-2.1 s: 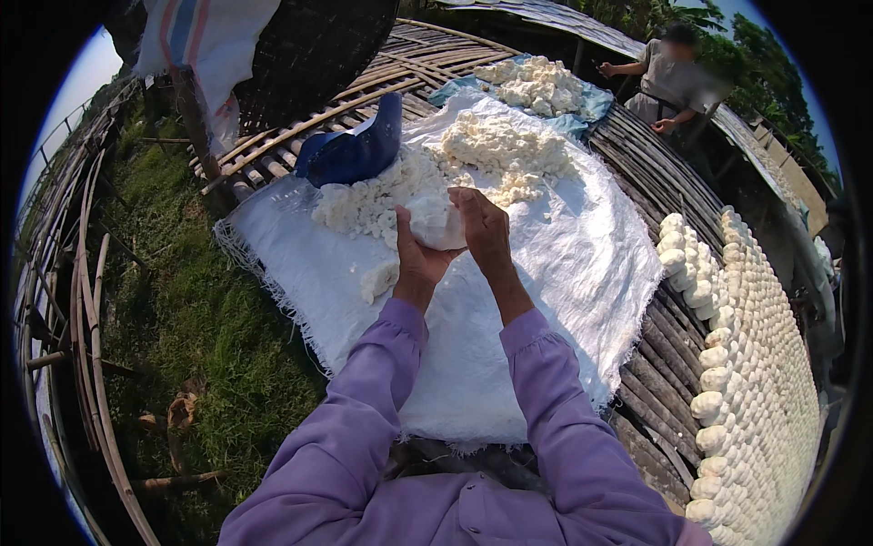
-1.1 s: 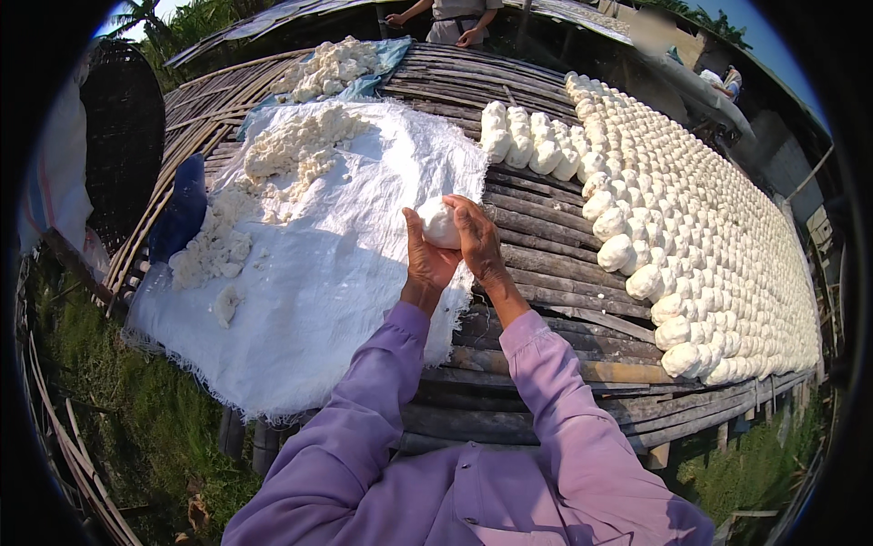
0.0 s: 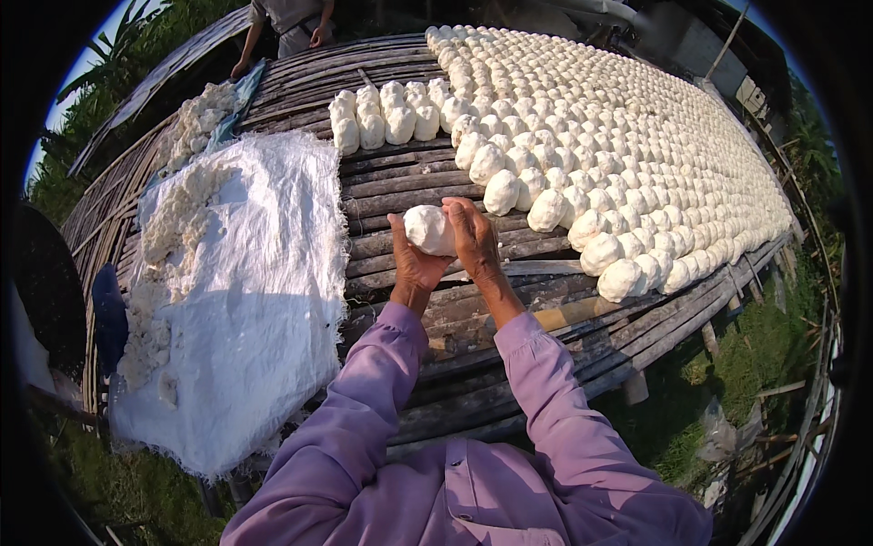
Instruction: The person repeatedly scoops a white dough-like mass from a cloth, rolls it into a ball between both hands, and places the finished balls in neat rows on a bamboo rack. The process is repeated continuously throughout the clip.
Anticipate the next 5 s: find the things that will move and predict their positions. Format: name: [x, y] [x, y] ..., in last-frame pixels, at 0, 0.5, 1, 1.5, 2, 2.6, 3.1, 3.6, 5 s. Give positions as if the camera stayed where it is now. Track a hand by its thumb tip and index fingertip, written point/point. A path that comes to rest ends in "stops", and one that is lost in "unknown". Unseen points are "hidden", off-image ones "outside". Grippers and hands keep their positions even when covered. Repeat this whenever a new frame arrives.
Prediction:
white dough ball: [430, 229] [470, 235] [524, 215] stops
left hand: [389, 216]/[431, 209] [428, 221]/[470, 224] [389, 212]/[410, 211] [173, 319]/[185, 306] [129, 380]/[133, 380] [131, 365]/[143, 356] [135, 372]/[146, 355] [127, 375]/[139, 366] [132, 354]/[148, 326]
right hand: [457, 202]/[448, 198] [461, 245]/[488, 214] [516, 221]/[546, 210] [238, 281]/[240, 277] [137, 327]/[140, 301] [141, 348]/[152, 339] [136, 357]/[142, 346] [161, 358]/[158, 344] [142, 320]/[149, 319]

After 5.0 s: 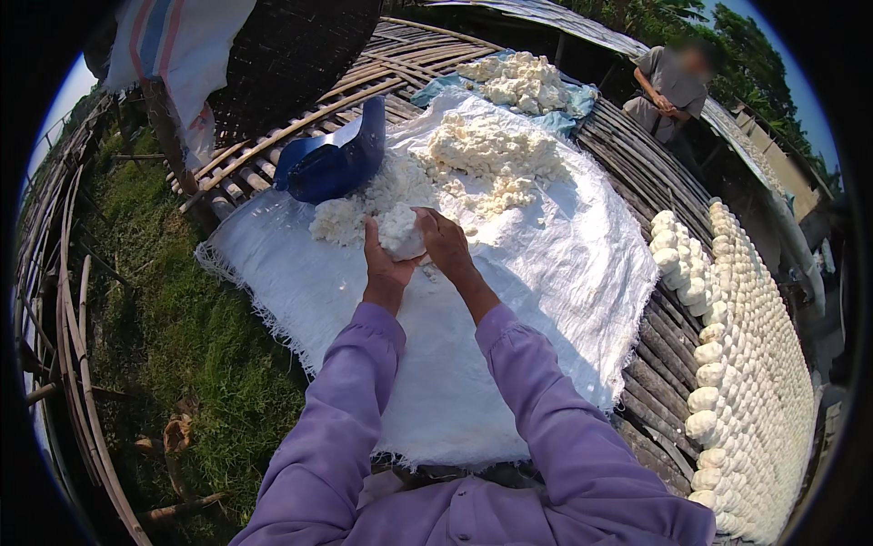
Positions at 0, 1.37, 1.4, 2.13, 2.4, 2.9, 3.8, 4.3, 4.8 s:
white dough ball: [400, 231] [651, 348] [657, 351] [659, 400] [680, 418] [686, 428] [683, 440] [689, 456] [703, 439]
left hand: [362, 218]/[399, 211] [609, 307]/[628, 319] [612, 313]/[626, 324] [660, 371]/[668, 383] [667, 381]/[676, 398] [686, 394]/[686, 415] [699, 417]/[693, 430] [703, 422]/[685, 431] [590, 332]/[576, 306]
right hand: [421, 210]/[416, 211] [677, 330]/[660, 315] [695, 339]/[674, 320] [713, 403]/[697, 385] [710, 418]/[692, 399] [713, 427]/[695, 412] [705, 433]/[695, 428] [691, 460]/[699, 454] [684, 424]/[696, 417]

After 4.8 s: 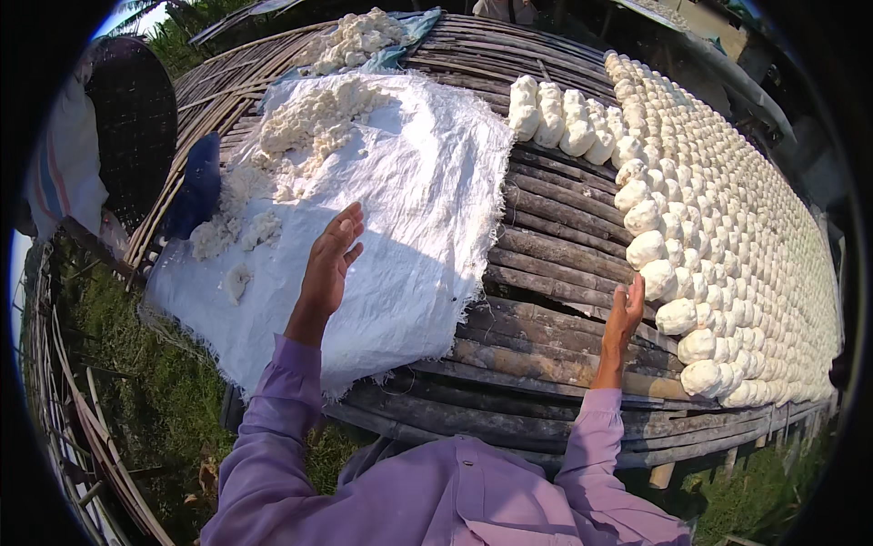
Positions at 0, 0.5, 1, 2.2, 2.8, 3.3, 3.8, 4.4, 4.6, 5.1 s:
white dough ball: hidden hidden hidden [188, 227] [181, 233] [201, 281] [204, 250] [175, 236] [209, 249] [341, 267]
left hand: [344, 224]/[356, 208] [219, 269]/[219, 267] [224, 236]/[222, 239] [207, 230]/[235, 224] [204, 214]/[228, 197] [192, 258]/[210, 253] [239, 265]/[224, 253] [213, 223]/[254, 201] [253, 219]/[292, 201] [379, 207]/[433, 202]
right hand: [620, 287]/[637, 273] [248, 233]/[262, 208] [227, 210]/[235, 195] [225, 198]/[236, 198] [206, 192]/[212, 186] [247, 286]/[246, 263] [239, 222]/[251, 219] [240, 182]/[246, 182] [267, 197]/[276, 189] [425, 193]/[426, 186]

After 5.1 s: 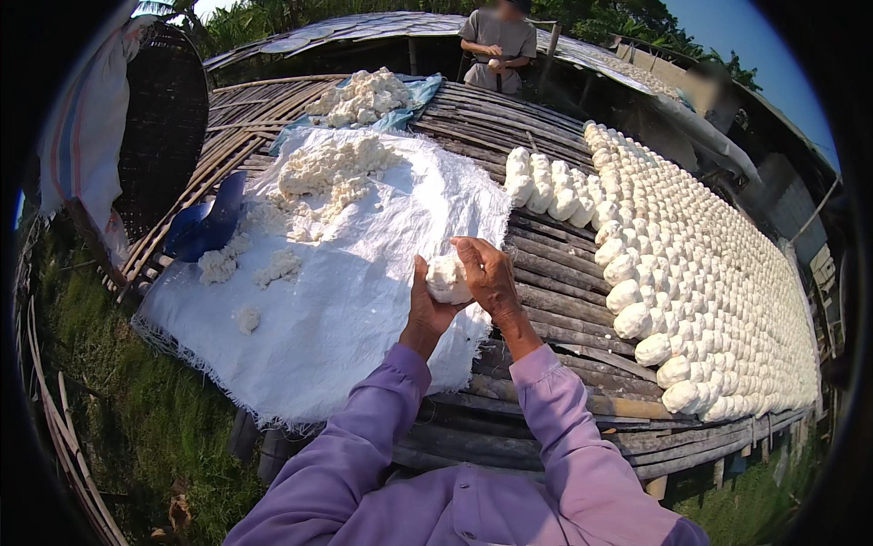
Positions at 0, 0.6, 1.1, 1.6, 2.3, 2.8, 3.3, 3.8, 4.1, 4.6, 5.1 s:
white dough ball: [449, 278] [538, 309] [561, 334] [580, 346] [622, 365] [650, 374] [637, 315] stops
white dough ball: hidden hidden hidden hidden hidden hidden hidden hidden hidden [301, 231] [309, 214]
left hand: [414, 253]/[455, 254] [526, 284]/[546, 292] [556, 303]/[578, 317] [583, 313]/[599, 331] [637, 339]/[635, 351] [572, 294]/[571, 300] [313, 295]/[309, 281] [243, 306]/[232, 292] [246, 310]/[238, 296] [245, 306]/[238, 294] [237, 296]/[232, 286]
right hand: [463, 243]/[458, 238] [609, 278]/[589, 270] [637, 320]/[617, 306] [635, 332]/[623, 324] [621, 381]/[654, 355] [646, 381]/[669, 378] [375, 278]/[376, 265] [254, 223]/[269, 199] [256, 230]/[267, 215] [299, 229]/[302, 217] [297, 212]/[314, 205]

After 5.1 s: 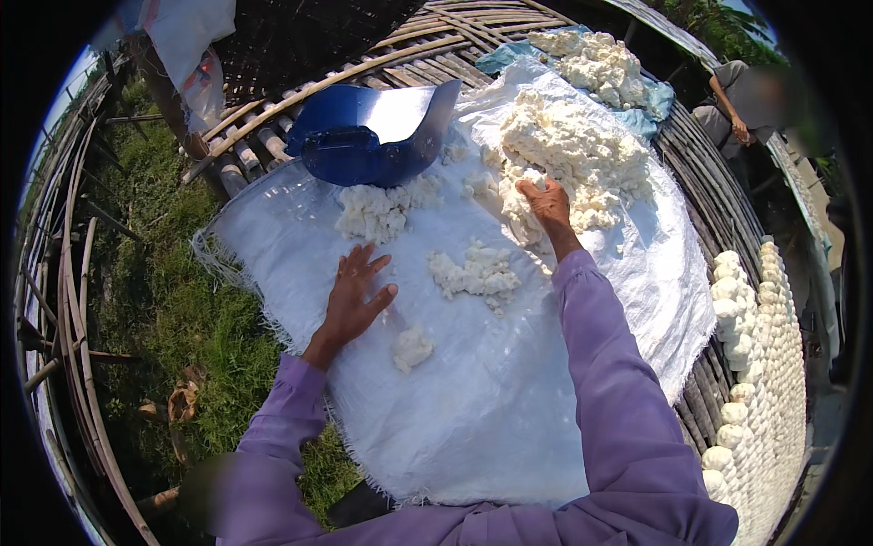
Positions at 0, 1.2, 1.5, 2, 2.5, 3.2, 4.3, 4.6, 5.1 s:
white dough ball: [527, 192] [458, 310] [467, 318] [476, 300] [470, 281] [675, 413] outside outside outside
left hand: [398, 289]/[388, 255] [414, 245]/[460, 244] [416, 250]/[472, 249] [422, 219]/[474, 219] [421, 231]/[462, 230] [593, 296]/[623, 297] [703, 469]/[696, 473] [702, 489]/[697, 488] [704, 486]/[697, 488]
right hand: [515, 183]/[534, 182] [448, 216]/[460, 238] [504, 189]/[497, 211] [518, 208]/[482, 186] [516, 226]/[501, 203] [685, 337]/[655, 310] [725, 512]/[723, 485] [723, 520]/[722, 495] [722, 525]/[721, 498]

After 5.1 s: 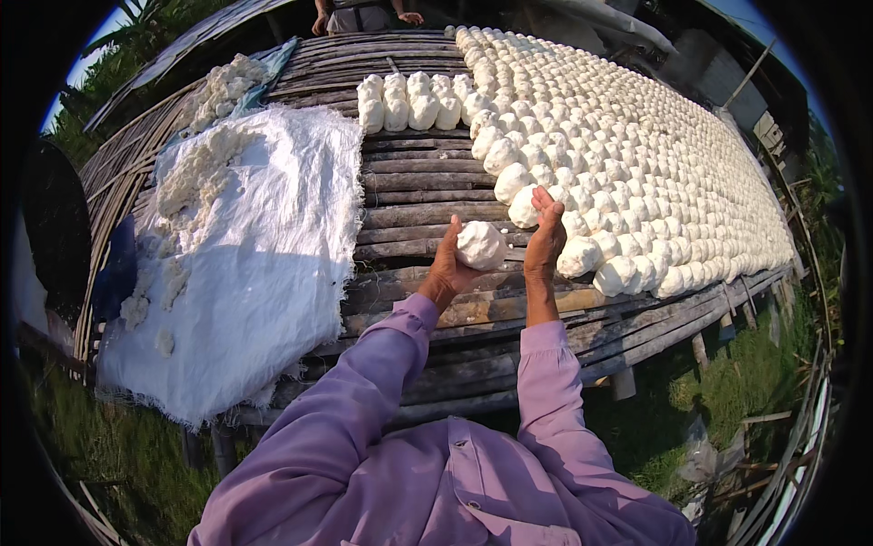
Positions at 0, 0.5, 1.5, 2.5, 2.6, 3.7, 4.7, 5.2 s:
white dough ball: [480, 246] [474, 237] [476, 237] [592, 296] [597, 293] [595, 286] stops
left hand: [458, 212]/[489, 222] [451, 209]/[481, 216] [450, 208]/[484, 216] [539, 250]/[553, 268] [540, 246]/[551, 261] [201, 365]/[186, 350] [211, 384]/[196, 362] [213, 381]/[196, 359]
right hand: [546, 207]/[526, 195] [525, 202]/[507, 197] [509, 211]/[499, 202] [582, 302]/[610, 283] [590, 299]/[619, 283] [209, 305]/[211, 297] [164, 220]/[170, 198] [172, 253]/[177, 235]

